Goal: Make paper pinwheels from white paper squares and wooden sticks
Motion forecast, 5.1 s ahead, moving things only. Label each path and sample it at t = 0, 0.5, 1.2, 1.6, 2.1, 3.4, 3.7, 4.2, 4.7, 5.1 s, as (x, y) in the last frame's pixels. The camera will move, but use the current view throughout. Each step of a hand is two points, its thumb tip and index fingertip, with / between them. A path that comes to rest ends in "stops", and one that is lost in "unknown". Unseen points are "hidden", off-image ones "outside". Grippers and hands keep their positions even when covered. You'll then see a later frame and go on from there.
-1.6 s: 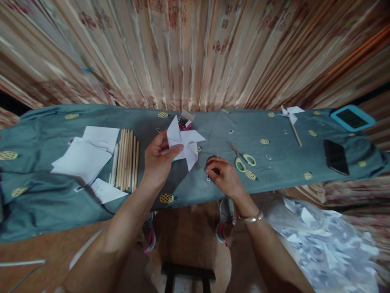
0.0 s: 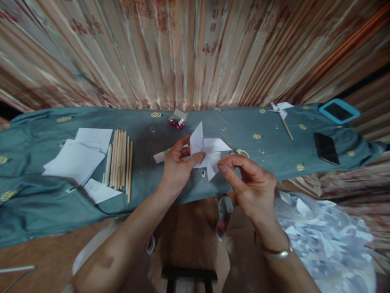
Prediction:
white paper pinwheel: (206, 152) (214, 153) (216, 155) stops
left hand: (207, 154)/(197, 139) (218, 157)/(205, 140) (220, 158)/(206, 139) (219, 158)/(206, 138) (219, 158)/(206, 138) (220, 159)/(208, 138) (220, 159)/(208, 138) (221, 160)/(209, 138) stops

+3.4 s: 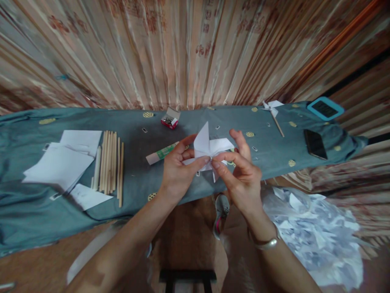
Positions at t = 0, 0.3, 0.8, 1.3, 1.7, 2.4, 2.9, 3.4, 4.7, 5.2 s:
white paper pinwheel: (210, 153) (210, 153) (210, 154) (211, 154) (210, 155) (207, 164) (206, 164) (205, 164) (203, 161) (206, 161)
small metal thumbtack: (211, 160) (212, 160) (213, 159) (212, 160) (212, 162) (208, 169) (206, 169) (205, 167) (203, 162) (206, 164)
left hand: (213, 158)/(200, 137) (213, 158)/(200, 138) (214, 159)/(202, 138) (218, 162)/(204, 138) (216, 160)/(203, 138) (213, 169)/(203, 153) (208, 169)/(204, 164) (207, 168)/(205, 165) (206, 162)/(201, 157) (211, 166)/(202, 162)

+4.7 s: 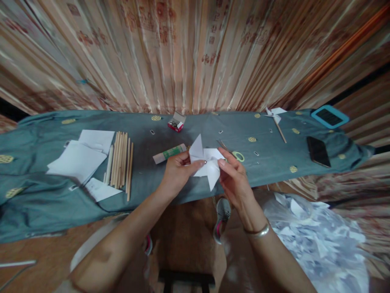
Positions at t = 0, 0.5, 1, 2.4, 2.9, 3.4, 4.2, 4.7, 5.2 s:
white paper pinwheel: (205, 161) (208, 161) (210, 161) (204, 155) (202, 157) (202, 158) (201, 159) (199, 157) (197, 155)
left hand: (208, 163)/(204, 158) (213, 166)/(205, 162) (212, 166)/(204, 152) (204, 161)/(204, 148) (199, 164)/(203, 150) (198, 165)/(204, 151) (198, 163)/(200, 147) (199, 163)/(201, 148) (195, 158)/(195, 144)
right hand: (216, 162)/(218, 150) (207, 164)/(210, 162) (210, 163)/(212, 163) (210, 161)/(208, 158) (208, 163)/(205, 159) stops

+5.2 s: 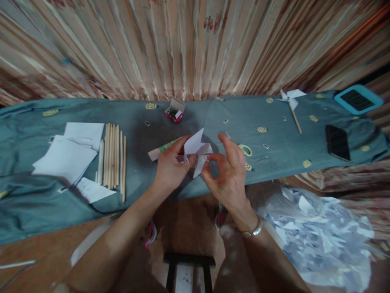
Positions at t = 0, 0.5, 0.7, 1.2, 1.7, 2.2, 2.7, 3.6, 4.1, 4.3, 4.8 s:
white paper pinwheel: (197, 152) (194, 151) (197, 153) (208, 164) (211, 166) (210, 170) (211, 171) (210, 171) (210, 170) (208, 170) (212, 167)
small metal thumbtack: hidden hidden hidden hidden (195, 168) (201, 174) (209, 174) (208, 173) (207, 171) (207, 172) hidden
left hand: (195, 155)/(195, 139) (194, 152)/(189, 139) (197, 155)/(192, 143) (211, 177)/(200, 139) (195, 170)/(200, 165) (204, 179)/(200, 176) (208, 175)/(208, 177) (208, 173)/(205, 177) (205, 172)/(205, 175) (205, 171)/(205, 174) (211, 171)/(204, 151)
right hand: (210, 162)/(207, 159) (220, 145)/(216, 144) (219, 151)/(209, 144) (212, 164)/(215, 153) (216, 167)/(220, 151) (214, 171)/(218, 153) (213, 173)/(219, 156) (212, 175)/(216, 158) (211, 177)/(218, 171) (209, 178)/(214, 164) (210, 169)/(214, 165)

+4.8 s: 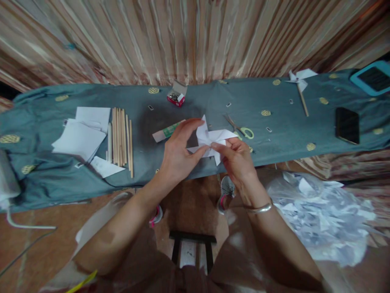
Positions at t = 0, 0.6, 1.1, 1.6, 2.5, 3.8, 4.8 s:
white paper pinwheel: (211, 142) (210, 142) (207, 139) (180, 123) (177, 118) (187, 123) (208, 133)
left hand: (210, 146)/(204, 128) (211, 146)/(209, 146) (206, 143)/(207, 142) (180, 126)/(178, 124) (177, 121)/(175, 120) (189, 126)/(186, 125) (209, 140)/(210, 137)
right hand: (209, 144)/(213, 141) (210, 143)/(215, 138) (207, 141)/(215, 132) (231, 128)/(228, 127) (201, 138)/(198, 139) (210, 146)/(204, 149) (210, 144)/(213, 144)

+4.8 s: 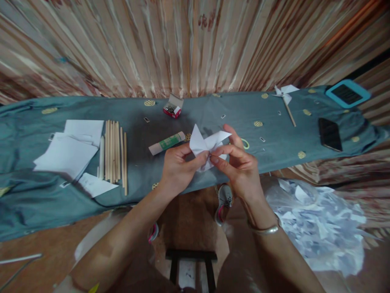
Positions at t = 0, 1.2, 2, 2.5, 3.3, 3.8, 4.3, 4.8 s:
left hand: (209, 154)/(210, 151) (208, 153)/(208, 151) (208, 155)/(207, 151) (212, 155)/(210, 151) (214, 155)/(209, 155) (210, 153)/(206, 154) stops
right hand: (210, 158)/(213, 158) (210, 157)/(212, 156) (211, 155)/(213, 155) (211, 155)/(220, 132) (212, 154)/(220, 138) (209, 153)/(216, 140) (210, 152)/(218, 140) (208, 151)/(215, 141)

